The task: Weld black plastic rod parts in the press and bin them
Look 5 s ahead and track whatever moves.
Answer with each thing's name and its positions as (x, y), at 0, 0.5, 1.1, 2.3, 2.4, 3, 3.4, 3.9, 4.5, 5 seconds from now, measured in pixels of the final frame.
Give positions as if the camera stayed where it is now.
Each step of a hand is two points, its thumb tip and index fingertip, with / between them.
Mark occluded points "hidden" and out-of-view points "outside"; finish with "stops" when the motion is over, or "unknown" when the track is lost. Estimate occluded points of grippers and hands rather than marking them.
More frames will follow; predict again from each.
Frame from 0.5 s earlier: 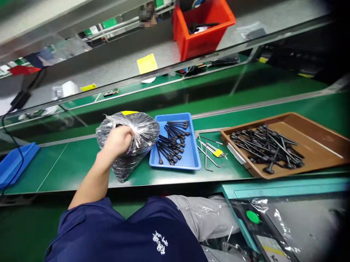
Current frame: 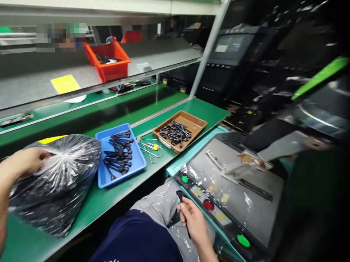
black plastic rod with head: (184, 214) (200, 203) (207, 202) (230, 194) (241, 189) (257, 167) (254, 164) (253, 165) (251, 165) (254, 165)
small black plastic cap: hidden hidden (212, 193) (237, 188) (249, 183) hidden hidden hidden hidden hidden
right hand: (182, 201)/(181, 198) (198, 199)/(195, 193) (212, 207)/(208, 198) (233, 199)/(228, 191) (243, 191)/(239, 184) (249, 212)/(246, 207) (252, 220)/(245, 214) (249, 223)/(242, 217) (249, 226)/(243, 220) (265, 244)/(259, 238)

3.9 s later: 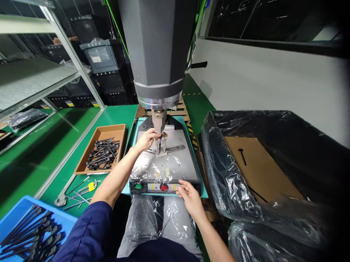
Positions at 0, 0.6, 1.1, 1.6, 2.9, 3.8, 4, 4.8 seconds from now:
clear plastic film sheet: (160, 193) (160, 193) (160, 193) (161, 193) (161, 160) (162, 154) stops
left hand: (154, 138)/(162, 136) (151, 140)/(161, 136) (150, 139)/(157, 131) (129, 174)/(126, 168) (136, 130)/(133, 132) (130, 123)/(127, 123) (117, 153)/(114, 149) (137, 186)/(132, 181)
right hand: (179, 186)/(179, 182) (180, 188)/(180, 183) (192, 189)/(191, 185) (194, 186)/(196, 184) (183, 134)/(183, 130) unknown

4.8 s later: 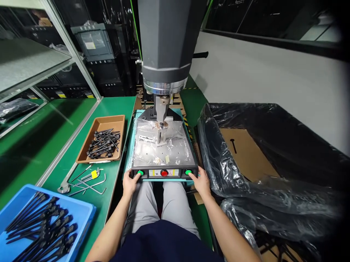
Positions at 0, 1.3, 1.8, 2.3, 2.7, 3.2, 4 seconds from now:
clear plastic film sheet: (162, 144) (162, 144) (162, 144) (161, 151) (160, 189) (163, 182) (163, 182)
left hand: (139, 173)/(133, 169) (139, 175)/(134, 169) (132, 164)/(129, 163) (130, 183)/(127, 182) (126, 225)/(122, 218) (127, 218)/(123, 206) (129, 217)/(127, 210)
right hand: (190, 172)/(195, 166) (193, 176)/(196, 169) (189, 160)/(192, 156) (189, 172)/(190, 175) (195, 215)/(197, 214) (169, 132)/(168, 129) (161, 124)/(159, 124)

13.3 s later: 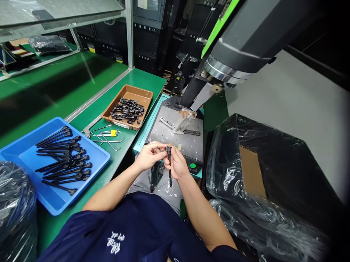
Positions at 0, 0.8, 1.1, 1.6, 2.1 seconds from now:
black plastic rod with head: (170, 165) (160, 160) (161, 144) (161, 144) (133, 146)
small black plastic cap: (168, 149) (158, 146) (161, 140) (165, 139) (141, 148)
left hand: (167, 154)/(168, 146) (156, 149)/(157, 144) (160, 151)/(158, 147) (160, 152)/(159, 151) (138, 147)/(136, 149)
right hand: (172, 147)/(165, 148) (159, 143)/(155, 147) (162, 137)/(162, 138) (167, 137)/(165, 136) (150, 143)/(148, 142)

